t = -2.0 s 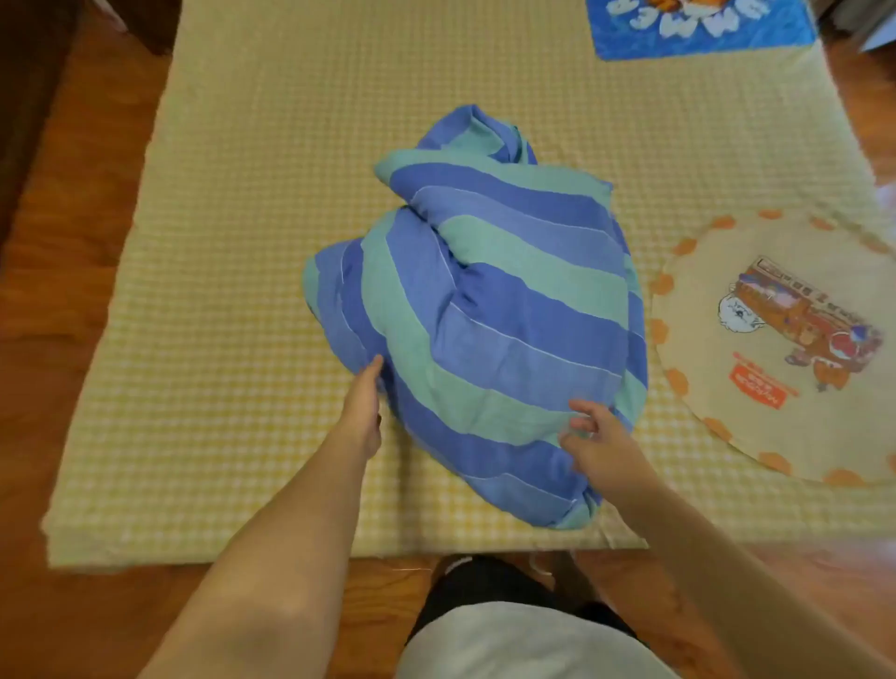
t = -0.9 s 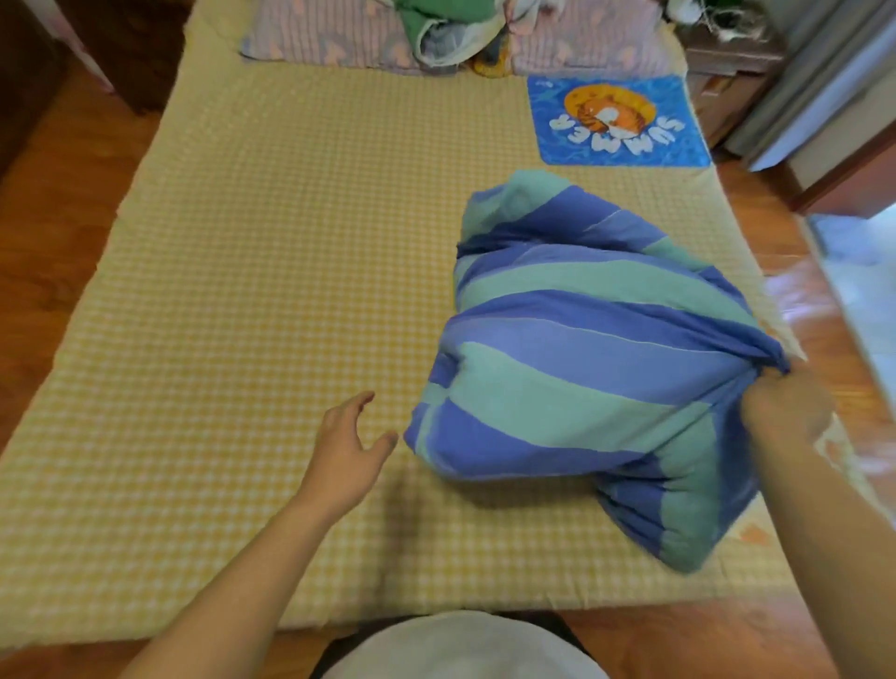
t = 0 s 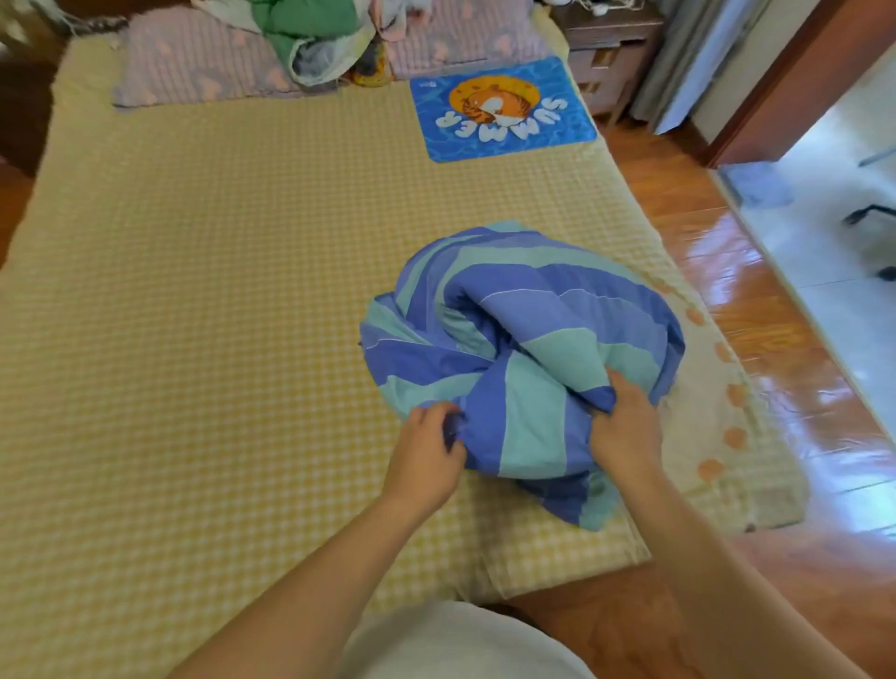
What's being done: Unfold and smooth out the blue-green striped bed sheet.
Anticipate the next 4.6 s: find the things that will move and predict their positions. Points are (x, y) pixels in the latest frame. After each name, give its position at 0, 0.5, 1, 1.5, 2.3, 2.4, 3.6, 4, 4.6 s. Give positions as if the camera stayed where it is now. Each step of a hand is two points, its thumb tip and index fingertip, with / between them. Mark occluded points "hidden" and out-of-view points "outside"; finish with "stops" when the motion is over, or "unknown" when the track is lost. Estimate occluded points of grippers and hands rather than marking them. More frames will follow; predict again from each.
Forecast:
blue-green striped bed sheet: (525, 357) (534, 388) (534, 409) (543, 431) (573, 437) (582, 435) hidden hidden hidden
left hand: (456, 443)/(459, 411) (472, 467)/(456, 475) (517, 531)/(485, 521) (425, 508)/(421, 486) (528, 408)/(495, 383) (588, 404)/(571, 377) unknown
right hand: (599, 405)/(586, 375) (694, 429)/(686, 402) (699, 409)/(722, 365) (635, 440)/(674, 384) (772, 532)/(787, 501) (729, 502)/(743, 472) unknown

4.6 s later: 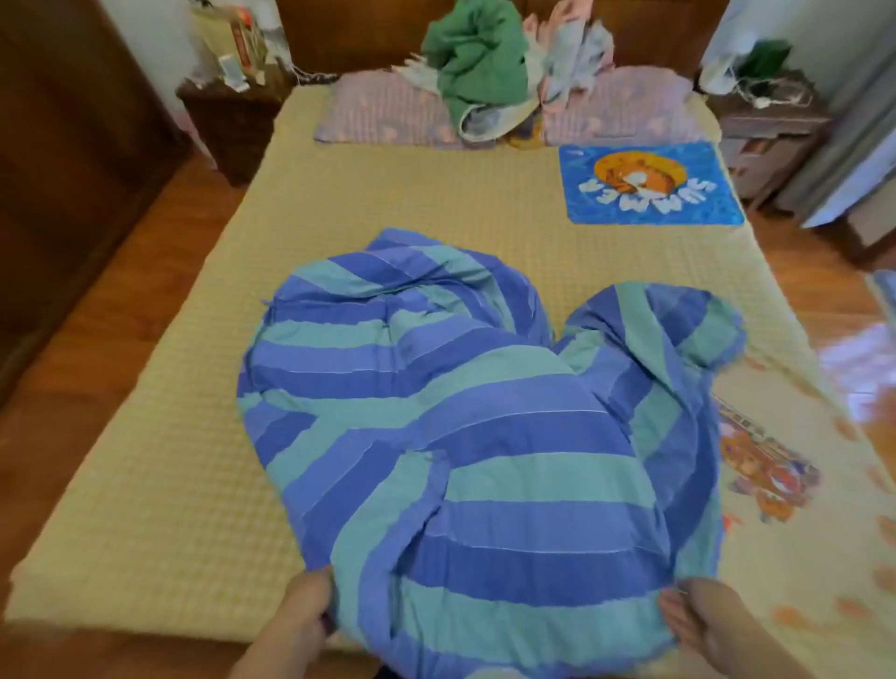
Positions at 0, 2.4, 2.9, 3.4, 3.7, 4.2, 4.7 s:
blue-green striped bed sheet: hidden outside (304, 317) (326, 457) (266, 432) (238, 410) (254, 385)

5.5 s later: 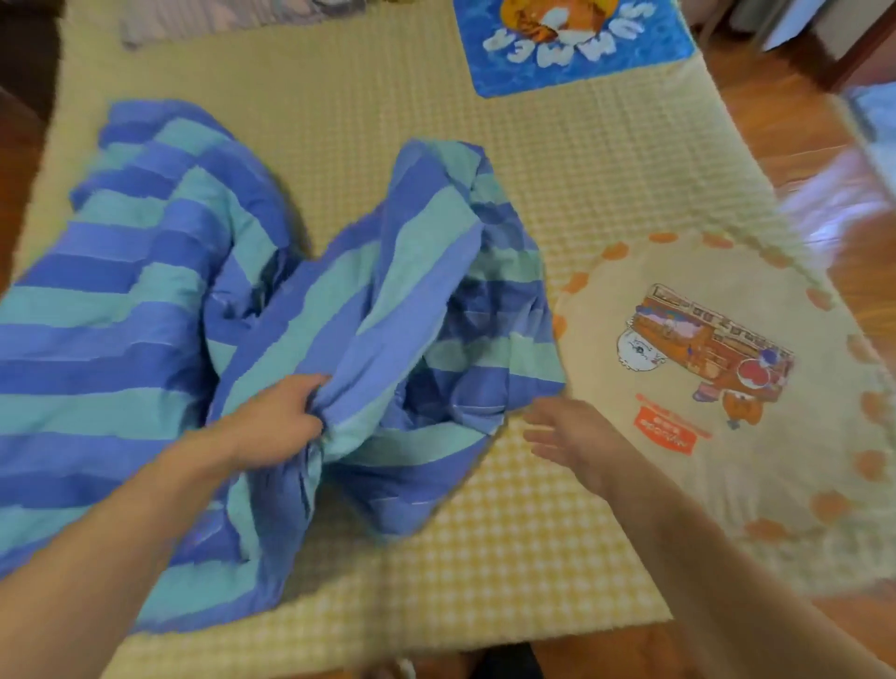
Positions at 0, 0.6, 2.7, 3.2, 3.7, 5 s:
blue-green striped bed sheet: (266, 357) (205, 476) (561, 493) (720, 406) outside (860, 414)
left hand: (310, 428)/(353, 406) outside/(338, 596) outside unknown
right hand: (531, 402)/(527, 407) (521, 559)/(522, 562) outside unknown

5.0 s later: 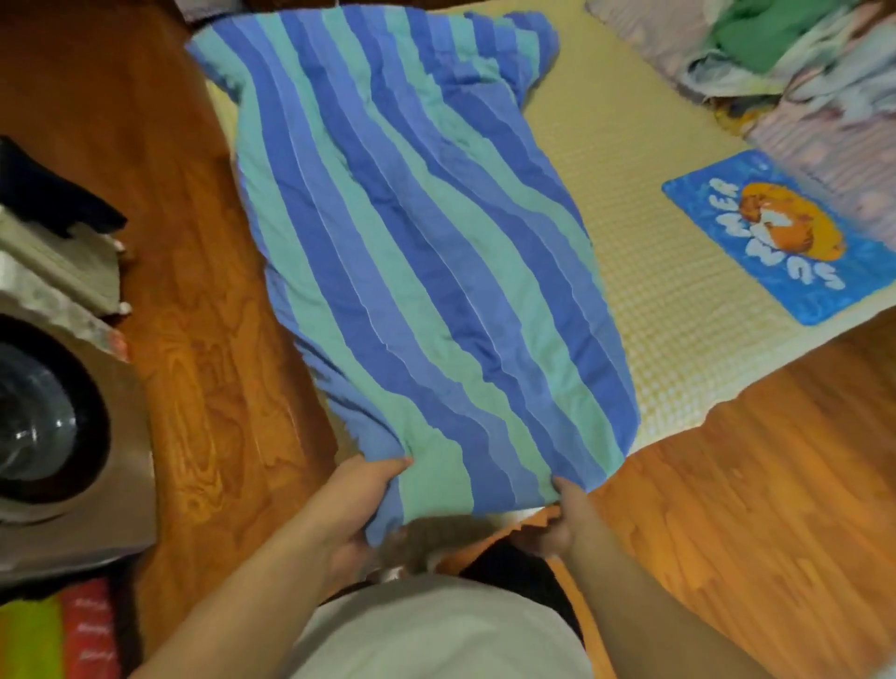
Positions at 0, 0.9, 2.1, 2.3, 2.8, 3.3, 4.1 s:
blue-green striped bed sheet: (434, 259) (477, 227) (516, 232) (538, 203) (525, 180) (661, 174) (660, 213)
right hand: (540, 471)/(525, 483) (628, 335)/(613, 328) (691, 292)/(670, 291) (724, 269)/(692, 278) (650, 299)/(644, 302) outside (885, 283)/(859, 285)

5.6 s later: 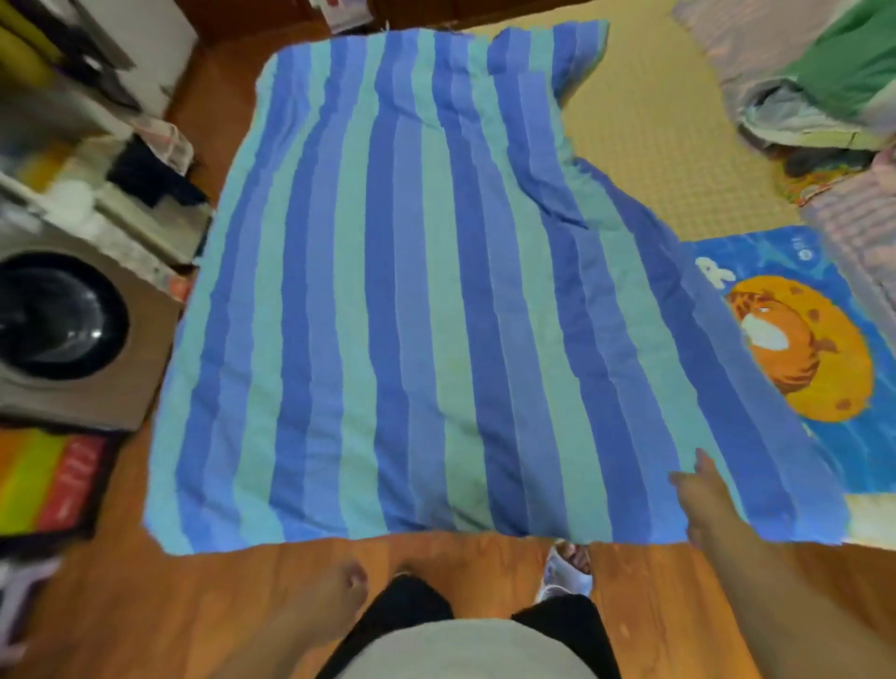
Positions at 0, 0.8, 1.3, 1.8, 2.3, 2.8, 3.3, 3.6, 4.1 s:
blue-green striped bed sheet: (441, 301) (316, 335) (283, 332) (542, 276) (542, 276) (542, 276) (542, 276) (542, 276) (302, 64)
left hand: (362, 568)/(369, 565) (162, 478)/(164, 485) (92, 497)/(95, 493) unknown
right hand: (678, 479)/(703, 456) (236, 542)/(232, 541) (235, 531)/(245, 541) (163, 431)/(176, 435) (29, 275)/(40, 278) (122, 185)/(119, 189) (187, 120)/(202, 126) (224, 115)/(224, 121) (255, 119)/(245, 113)

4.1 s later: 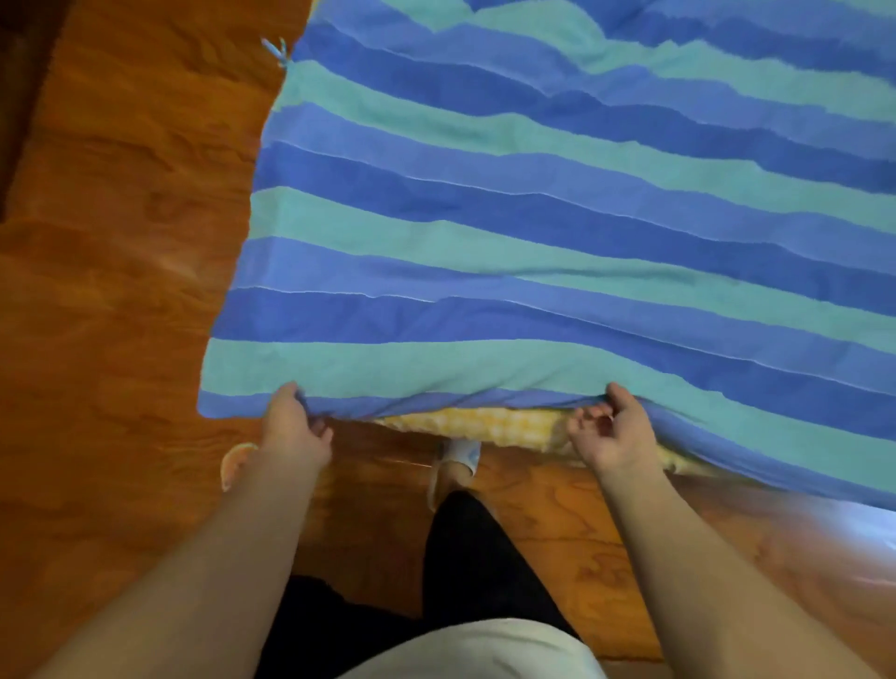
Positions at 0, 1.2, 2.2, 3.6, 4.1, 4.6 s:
blue-green striped bed sheet: (602, 196) (562, 229) outside outside outside outside
left hand: (302, 382)/(311, 392) (189, 259)/(176, 269) outside outside outside outside
right hand: (599, 391)/(608, 405) (363, 465)/(355, 464) outside outside outside outside

